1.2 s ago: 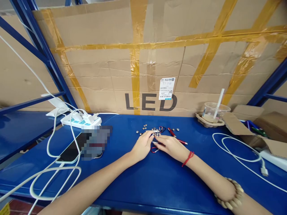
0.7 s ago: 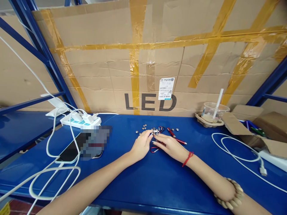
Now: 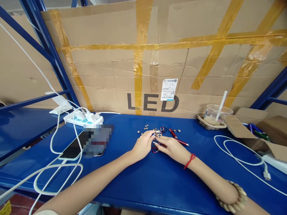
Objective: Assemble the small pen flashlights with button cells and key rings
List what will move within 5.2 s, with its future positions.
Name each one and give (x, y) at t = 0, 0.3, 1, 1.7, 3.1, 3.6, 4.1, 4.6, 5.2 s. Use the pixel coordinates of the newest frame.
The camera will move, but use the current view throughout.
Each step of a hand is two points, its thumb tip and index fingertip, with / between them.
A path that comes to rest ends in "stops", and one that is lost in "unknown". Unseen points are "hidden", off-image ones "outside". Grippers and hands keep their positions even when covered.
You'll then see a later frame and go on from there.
blue pen flashlight: hidden hidden (154, 134) (156, 135) (156, 138) (156, 139) (155, 142) (156, 139) (155, 138)
left hand: (154, 135)/(158, 134) (154, 135)/(158, 134) (153, 133)/(157, 131) (160, 135)/(159, 140) (158, 136)/(158, 144) (157, 140)/(159, 143) (157, 142)/(160, 138) (158, 140)/(161, 139) (157, 138)/(159, 136)
right hand: (156, 144)/(155, 146) (156, 144)/(153, 144) (158, 140)/(153, 139) (162, 136)/(157, 132) (160, 139)/(157, 137) (160, 140)/(158, 140) (159, 142)/(159, 142) (159, 139)/(159, 141) (161, 136)/(160, 132)

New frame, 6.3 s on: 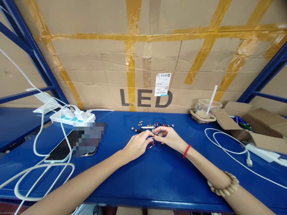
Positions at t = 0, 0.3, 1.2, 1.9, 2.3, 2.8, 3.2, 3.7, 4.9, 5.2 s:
blue pen flashlight: (151, 138) (149, 134) (152, 141) (154, 139) (153, 137) (156, 134) (156, 136) stops
left hand: (152, 138)/(156, 138) (150, 135)/(152, 133) (155, 148)/(154, 133) (148, 133)/(147, 128) (142, 126)/(144, 125) (151, 131)/(149, 137) (153, 133)/(149, 137) (153, 131)/(149, 136) (144, 124)/(146, 130) (142, 124)/(143, 127)
right hand: (153, 136)/(152, 133) (152, 132)/(146, 127) (148, 141)/(143, 139) (147, 140)/(156, 147) (148, 138)/(154, 146) (150, 135)/(150, 139) (151, 136)/(150, 126) (150, 136)/(151, 142) (150, 135)/(148, 138) (149, 137)/(147, 139)

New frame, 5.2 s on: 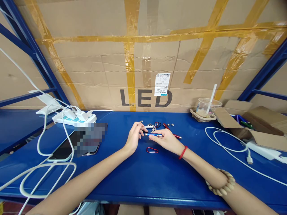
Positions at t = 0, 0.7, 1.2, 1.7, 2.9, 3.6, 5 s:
blue pen flashlight: (154, 135) (154, 136) (154, 136) (154, 136) (152, 137) (150, 139) (148, 138)
left hand: (142, 123)/(143, 127) (140, 123)/(144, 126) (141, 124)/(145, 127) (142, 124)/(145, 127) (147, 127)/(149, 130) (157, 138)/(156, 129) (155, 138)/(159, 135)
right hand: (149, 135)/(147, 138) (149, 137)/(149, 141) (149, 136)/(150, 141) (148, 137)/(149, 141) (147, 141)/(147, 141) (146, 147)/(144, 133) (149, 149)/(146, 128)

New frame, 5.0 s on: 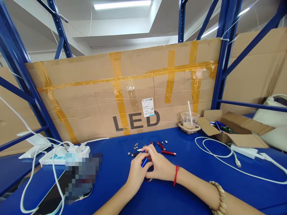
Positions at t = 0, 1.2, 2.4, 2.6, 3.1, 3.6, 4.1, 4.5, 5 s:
blue pen flashlight: (144, 162) (130, 152) (119, 158) stops
black pen flashlight: (135, 155) (135, 155) (140, 156) (142, 156) (139, 156) (139, 161) (141, 160) (143, 159) (143, 157)
left hand: (150, 161)/(154, 157) (127, 149)/(132, 147) (139, 154)/(139, 151) (142, 155)/(141, 155) (143, 155)/(144, 152) (144, 158)/(143, 158) (145, 158)/(145, 158) (146, 158)/(146, 157) (145, 155)/(147, 156)
right hand: (147, 174)/(141, 152) (148, 156)/(145, 149) (150, 156)/(148, 155) (149, 158)/(146, 156) (148, 159)/(147, 161) (148, 154)/(148, 155) (144, 156)/(144, 157) (145, 158)/(145, 157) (149, 149)/(146, 149)

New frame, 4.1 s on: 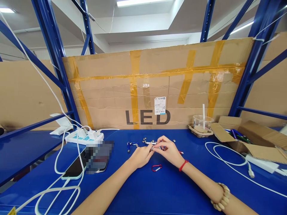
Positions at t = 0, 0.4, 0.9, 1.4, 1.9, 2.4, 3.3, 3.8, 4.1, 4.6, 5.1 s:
right hand: (154, 148)/(153, 149) (154, 150)/(154, 149) (159, 143)/(156, 143) (156, 148)/(154, 148) (156, 148)/(154, 147) (158, 151)/(155, 147) (156, 152)/(156, 153) (156, 154)/(154, 153) (156, 153)/(156, 153) (157, 145)/(156, 144) (154, 149)/(153, 148)

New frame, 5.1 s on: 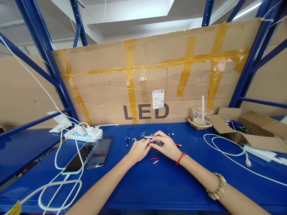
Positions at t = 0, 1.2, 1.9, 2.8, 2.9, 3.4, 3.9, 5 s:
left hand: (151, 144)/(151, 143) (152, 142)/(149, 145) (151, 145)/(150, 144) (149, 141)/(145, 149) (149, 141)/(145, 149) (150, 141)/(146, 147) (151, 142)/(146, 148) (152, 141)/(148, 147)
right hand: (151, 143)/(150, 142) (155, 144)/(156, 146) (151, 144)/(149, 144) (154, 146)/(156, 137) (157, 144)/(156, 140) (159, 142)/(158, 142) (158, 137)/(159, 140) (159, 140)/(158, 140)

